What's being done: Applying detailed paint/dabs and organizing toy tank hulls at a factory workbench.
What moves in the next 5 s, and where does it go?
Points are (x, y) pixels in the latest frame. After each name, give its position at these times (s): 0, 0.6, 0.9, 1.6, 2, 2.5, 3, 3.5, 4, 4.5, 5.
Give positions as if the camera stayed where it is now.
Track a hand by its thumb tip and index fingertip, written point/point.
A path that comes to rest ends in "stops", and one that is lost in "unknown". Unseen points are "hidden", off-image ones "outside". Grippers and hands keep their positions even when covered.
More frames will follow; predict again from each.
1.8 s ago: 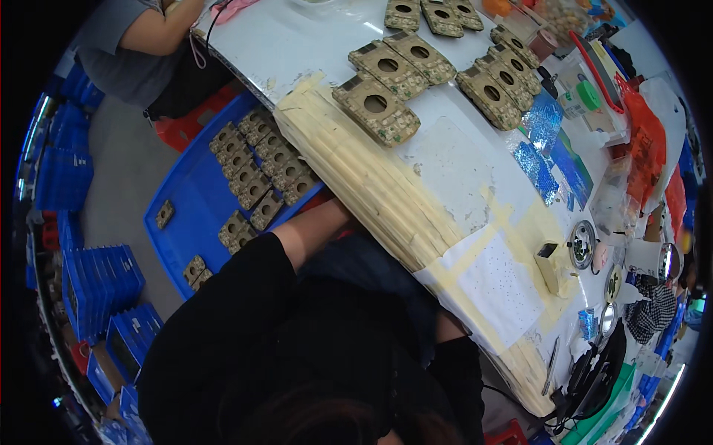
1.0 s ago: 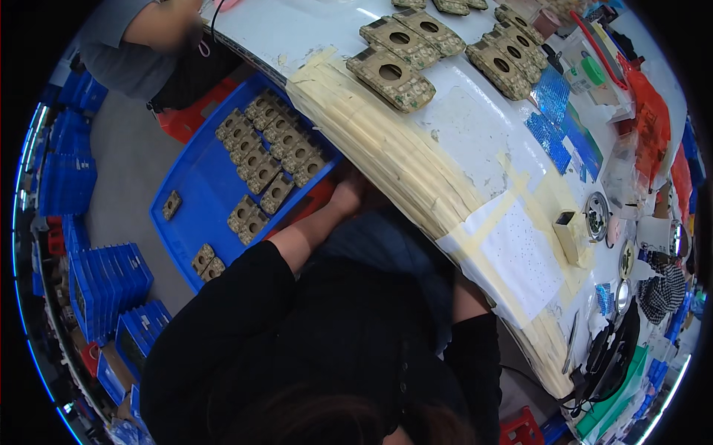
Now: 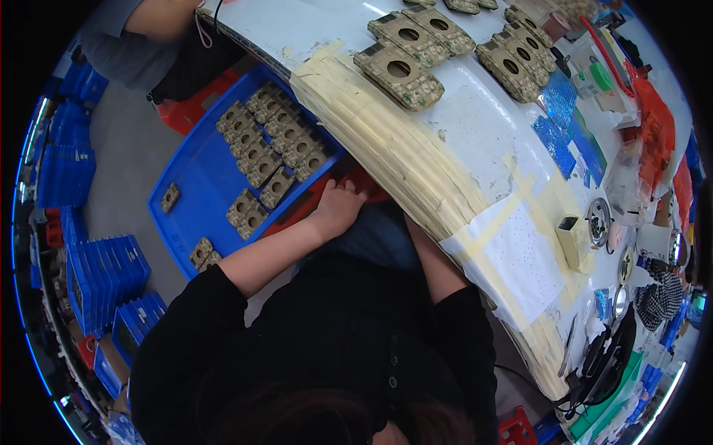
camouflage toy tank hull: (399, 76) (399, 76) (399, 76) (399, 76) (399, 76) (399, 76) (399, 76) (401, 77) (443, 183) (527, 265) (555, 177)
pair of camouflage toy tank hulls: (205, 255) (209, 258) (214, 255) (214, 253) (201, 100) (309, 26) (311, 20) stops
black tweezers: hidden (400, 190) (397, 191) (393, 221) (392, 223) (505, 380) (554, 420) (548, 426) (568, 366) (564, 315) (609, 356)
left hand: (355, 204)/(362, 193) (219, 267)/(192, 230) (222, 272)/(201, 235) (220, 263)/(202, 218) (213, 111)/(202, 49) (297, 46)/(346, 5) (352, 117)/(395, 67) (363, 98)/(376, 71) (418, 202)/(447, 162) (504, 286)/(574, 235) (564, 144)/(570, 154)

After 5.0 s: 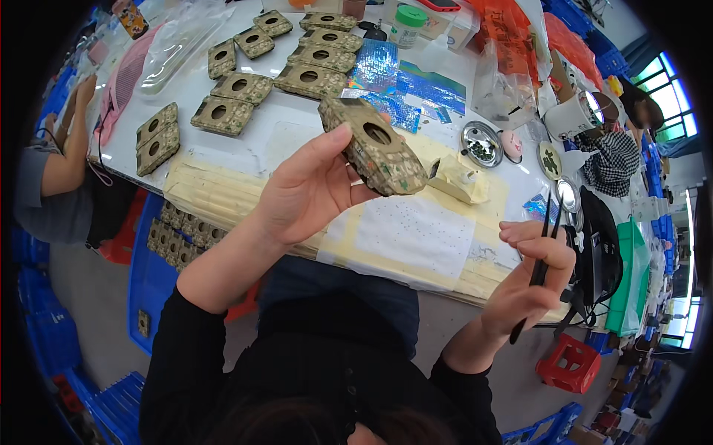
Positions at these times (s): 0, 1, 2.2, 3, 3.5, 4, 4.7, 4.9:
camouflage toy tank hull: (373, 145) (380, 103) (404, 141) (408, 152) (409, 156) (410, 157) (418, 167) (418, 168)
black tweezers: (537, 270) (508, 381) (512, 213) (504, 202) (512, 207) (508, 206) (508, 202) (501, 196)
left hand: (337, 120)/(380, 114) (348, 80)/(382, 85) (385, 118)/(414, 126) (390, 129)/(416, 137) (392, 132)/(418, 141) (395, 134)/(418, 139) (410, 144)/(428, 143) (409, 145)/(428, 144)

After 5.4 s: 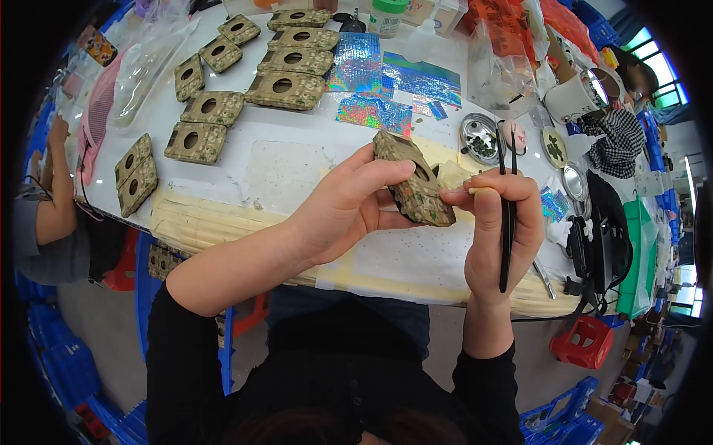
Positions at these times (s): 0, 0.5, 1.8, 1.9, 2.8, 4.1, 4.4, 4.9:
camouflage toy tank hull: (414, 178) (412, 176) (412, 179) (413, 178) (394, 146) (380, 137) stops
black tweezers: (507, 211) (510, 207) (503, 214) (514, 213) (492, 269) (423, 226) stops
thin wooden applicator stick: (466, 190) (482, 175) (462, 191) (477, 192) stops
left hand: (402, 160)/(423, 151) (404, 158)/(418, 148) (401, 161)/(422, 149) (404, 160)/(423, 149) (367, 123)/(401, 124) (356, 112)/(390, 113) stops
right hand: (481, 191)/(477, 184) (491, 180)/(501, 179) (478, 191)/(474, 184) (494, 190)/(488, 184) (499, 297)/(504, 219) (383, 232)/(391, 232) stops

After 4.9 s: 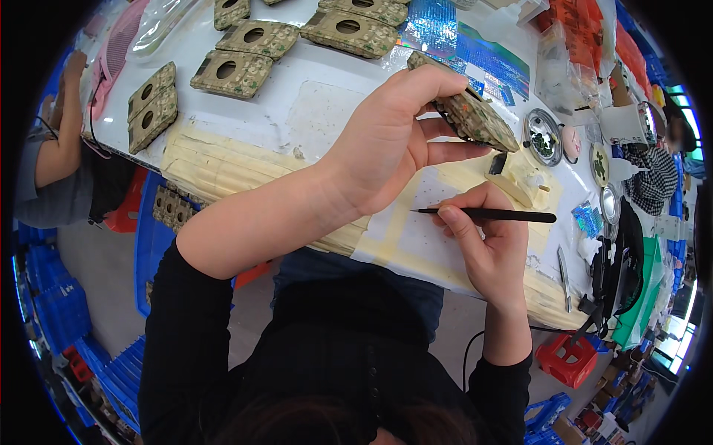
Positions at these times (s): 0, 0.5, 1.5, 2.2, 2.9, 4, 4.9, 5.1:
camouflage toy tank hull: (466, 106) (466, 105) (474, 129) stops
black tweezers: (485, 214) (484, 214) (603, 220) (579, 220) (577, 221) stops
left hand: (450, 72)/(476, 83) (448, 71)/(477, 84) (465, 99)/(480, 97) (471, 105)/(478, 98) (468, 105)/(477, 97) (469, 106)/(477, 96) stops
right hand: (442, 210)/(448, 211) (441, 210)/(448, 211) (580, 192)/(581, 188) (533, 185)/(543, 177) stops

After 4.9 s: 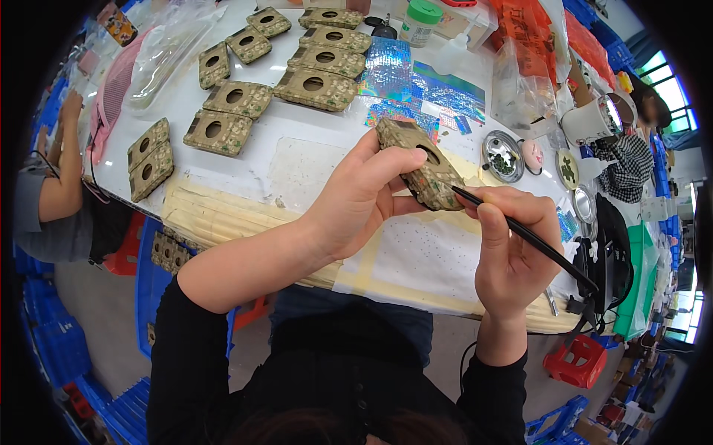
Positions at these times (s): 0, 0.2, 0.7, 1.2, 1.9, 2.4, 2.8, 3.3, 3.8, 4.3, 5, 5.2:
camouflage toy tank hull: (421, 165) (421, 165) (422, 165) (422, 166) (422, 167) (431, 167) (440, 165) (438, 169) (438, 172) (444, 171) (440, 168) (444, 174)
black tweezers: (525, 233) (525, 233) (524, 234) (524, 234) (525, 234) (548, 240) (535, 245) (534, 252) (531, 255) (547, 256) (519, 241) (536, 242)
left hand: (416, 147)/(427, 134) (418, 149)/(425, 136) (416, 149)/(427, 135) (415, 148)/(428, 136) (415, 146)/(429, 137) (409, 141)/(438, 140) (410, 147)/(436, 125) (418, 167)/(435, 128) (419, 172)/(436, 129) (413, 150)/(439, 124) (405, 138)/(427, 125) (414, 141)/(430, 133)

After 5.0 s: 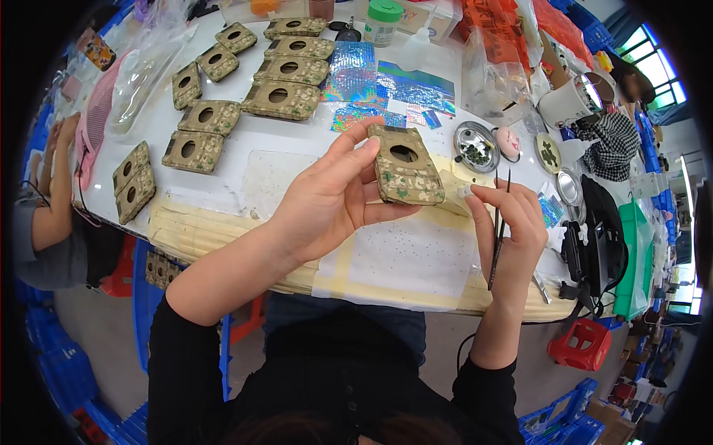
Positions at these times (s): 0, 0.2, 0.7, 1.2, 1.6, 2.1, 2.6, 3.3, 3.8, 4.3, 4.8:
camouflage toy tank hull: (405, 165) (410, 170) (420, 190) (420, 189) (422, 189) (408, 172) (402, 167) (404, 169) stops
black tweezers: (498, 231) (514, 230) (509, 224) (505, 222) (530, 227) (496, 220) (503, 275) (477, 264) stops
thin wooden applicator stick: (471, 188) (483, 193) (464, 197) (458, 195) (493, 196) (473, 186) (477, 196) stops
left hand: (366, 139)/(391, 124) (375, 141)/(395, 131) (387, 156)/(411, 143) (387, 156)/(410, 143) (389, 156)/(412, 143) (371, 141)/(397, 130) stops
right hand: (474, 201)/(484, 193) (491, 200)/(500, 194) (476, 191)/(475, 188) (474, 189)/(472, 188) (514, 191)/(505, 190) (478, 189)/(489, 180) (482, 273)/(494, 245) (450, 260)/(450, 255) stops

